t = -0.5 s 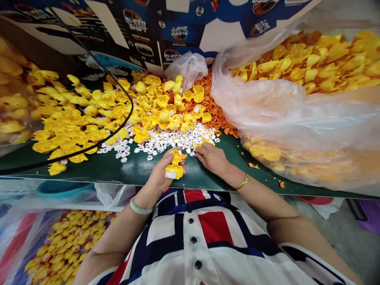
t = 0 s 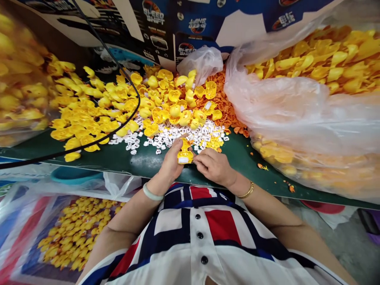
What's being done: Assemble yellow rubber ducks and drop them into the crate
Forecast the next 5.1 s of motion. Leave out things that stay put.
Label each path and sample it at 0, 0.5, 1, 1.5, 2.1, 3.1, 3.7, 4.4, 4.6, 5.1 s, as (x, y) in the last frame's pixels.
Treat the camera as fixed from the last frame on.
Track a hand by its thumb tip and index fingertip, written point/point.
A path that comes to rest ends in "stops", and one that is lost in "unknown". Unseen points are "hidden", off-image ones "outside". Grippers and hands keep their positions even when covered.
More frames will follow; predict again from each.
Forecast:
yellow duck half with white insert: (185, 153) (187, 155) (185, 152) (185, 152) (187, 153) (170, 154) (157, 160) (163, 164) (164, 166) (167, 163)
left hand: (183, 140)/(187, 135) (185, 142)/(187, 142) (183, 138)/(189, 139) (185, 139)/(191, 140) (187, 141)/(193, 141) (166, 139)/(174, 136) (146, 145)/(156, 141) (156, 148)/(169, 146) (161, 148)/(172, 149) (163, 150)/(172, 143)
right hand: (197, 160)/(194, 160) (195, 168)/(190, 165) (211, 158)/(211, 159) (221, 151)/(220, 151) (245, 161)/(243, 153) (229, 140)/(229, 141) (188, 158)/(188, 157) (170, 158)/(163, 149) (173, 159)/(165, 151) (182, 152)/(176, 144)

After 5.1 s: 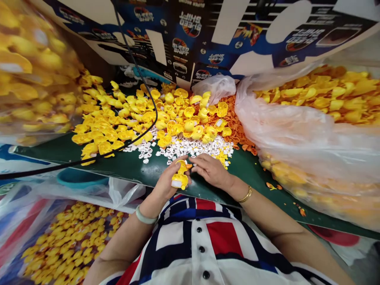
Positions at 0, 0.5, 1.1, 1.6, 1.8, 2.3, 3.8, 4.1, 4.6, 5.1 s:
yellow duck half with white insert: (180, 176) (175, 166) (169, 170) (168, 169) (171, 169) (175, 176) (183, 177) (181, 177) (182, 178) (187, 172)
yellow duck half shell: hidden (202, 136) (217, 147) (203, 178) (203, 179) (179, 171) (187, 170) (185, 172) (184, 174) (188, 170)
left hand: (178, 163)/(184, 156) (173, 154)/(179, 152) (166, 159)/(173, 155) (161, 154)/(173, 154) (161, 154)/(174, 155) (164, 154)/(184, 155) (173, 154)/(193, 160) (172, 155)/(192, 158) (177, 156)/(192, 160) (190, 179)/(190, 160)
right hand: (195, 166)/(190, 157) (212, 139)/(205, 132) (222, 139)/(214, 149) (205, 182)/(211, 174) (204, 192)/(199, 175) (180, 184)/(173, 168) (187, 183)/(181, 169) (186, 184)/(180, 173) (183, 186)/(177, 167) (187, 181)/(186, 166)

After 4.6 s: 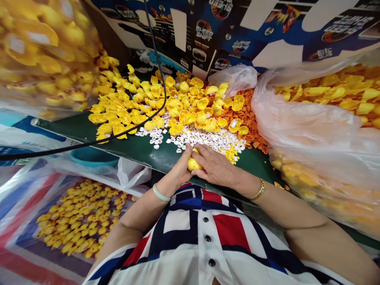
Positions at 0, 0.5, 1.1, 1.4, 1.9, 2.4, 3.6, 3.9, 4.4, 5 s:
yellow duck half with white insert: (192, 165) (198, 160) (188, 154) (186, 157) (178, 167) hidden hidden hidden hidden hidden
yellow duck half shell: (194, 162) (199, 158) (188, 152) (186, 156) (178, 167) hidden hidden hidden hidden hidden
yellow duck half with white insert: hidden hidden hidden hidden hidden hidden hidden hidden (218, 153) (205, 164)
left hand: (188, 143)/(203, 149) (200, 166)/(201, 148) (188, 154)/(183, 141) (179, 143)/(181, 139) (170, 149)/(175, 154) (110, 179)/(106, 175) (175, 135)/(170, 126) (198, 142)/(200, 139) (211, 145)/(212, 143) (210, 154)/(211, 151)
right hand: (193, 172)/(188, 154) (197, 167)/(197, 154) (189, 162)/(193, 154) (182, 168)/(189, 152) (173, 183)/(177, 164) (184, 148)/(184, 148) (195, 135)/(193, 137) (249, 125)/(245, 126) (228, 146)/(224, 146) (243, 137)/(239, 136)

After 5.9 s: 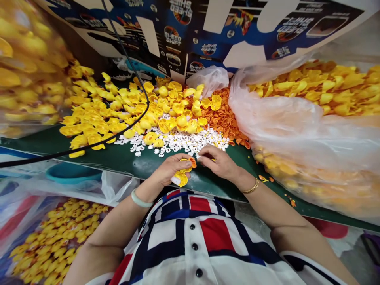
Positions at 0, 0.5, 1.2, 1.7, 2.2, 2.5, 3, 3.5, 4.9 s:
yellow duck half with white insert: (182, 173) (181, 174) (183, 172) (180, 168) (182, 168) (181, 171) (180, 175) (187, 157) (178, 154)
yellow duck half shell: hidden hidden hidden hidden hidden hidden hidden (195, 127) (186, 123)
orange duck beak: (193, 162) (190, 163) (189, 158) (191, 163) (190, 161) (189, 162) (190, 167) (195, 148) (185, 144)
left hand: (193, 163)/(192, 160) (193, 167)/(191, 163) (190, 157)/(189, 159) (176, 147)/(185, 158) (182, 153)/(189, 153) (184, 157)/(188, 155) (182, 161)/(189, 155) (187, 143)/(193, 139) (172, 141)/(180, 139)
right hand: (199, 159)/(197, 160) (195, 163)/(194, 165) (191, 164)/(190, 153) (192, 167)/(190, 162) (189, 165)/(184, 156) (190, 167)/(184, 155) (202, 171)/(198, 163) (205, 159)/(205, 160) (189, 133)/(188, 118)

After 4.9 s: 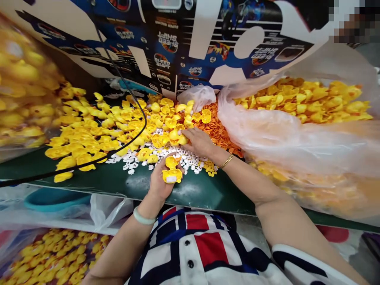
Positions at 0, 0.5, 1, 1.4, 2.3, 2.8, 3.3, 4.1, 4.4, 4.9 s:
yellow duck half with white insert: (172, 170) (165, 173) (155, 176) (149, 175) (157, 186) (159, 184) (160, 183) (164, 176) (159, 174) (161, 178)
yellow duck half shell: (179, 138) (197, 155) (185, 159) (175, 189) (155, 179) (156, 179) (157, 180) (161, 176) (156, 174) (161, 179)
orange duck beak: (179, 160) (172, 162) (161, 165) (154, 163) hidden hidden hidden hidden hidden hidden
left hand: (165, 158)/(174, 154) (157, 160)/(168, 157) (146, 162)/(158, 159) (136, 160)/(152, 157) (146, 162)/(165, 164) (147, 163)/(165, 164) (153, 162)/(167, 166) (169, 183)/(163, 166) (161, 176)/(153, 164) (155, 165)/(155, 162)
right hand: (182, 147)/(181, 133) (206, 156)/(198, 157) (188, 164)/(188, 157) (183, 199)/(175, 189) (163, 189)/(161, 181) (167, 189)/(164, 182) (165, 189)/(163, 182) (162, 185)/(165, 170) (161, 186)/(163, 169) (161, 192)/(159, 168)

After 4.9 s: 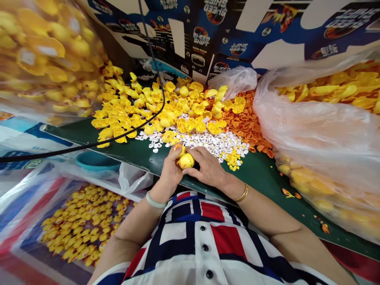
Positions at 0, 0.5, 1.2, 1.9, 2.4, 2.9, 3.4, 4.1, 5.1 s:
yellow duck half with white insert: (185, 159) (186, 163) (145, 191) hidden hidden hidden hidden hidden hidden
yellow duck half shell: (186, 159) (186, 163) (146, 191) hidden hidden hidden hidden hidden hidden
yellow duck half with white insert: hidden hidden hidden hidden hidden hidden hidden (187, 104) (198, 165)
left hand: (180, 145)/(180, 143) (183, 142)/(186, 143) (137, 183)/(138, 181) (162, 147)/(173, 138) (165, 126)/(166, 115) (182, 135)/(178, 126) (182, 118)/(182, 109) (185, 98)/(184, 100) (206, 159)/(205, 150)
right hand: (183, 172)/(183, 150) (188, 172)/(185, 157) (161, 201)/(159, 178) (191, 157)/(192, 157) (205, 161)/(203, 161) (219, 161)/(214, 161) (209, 157)/(203, 155) (239, 133)/(233, 134) (217, 155)/(220, 158)

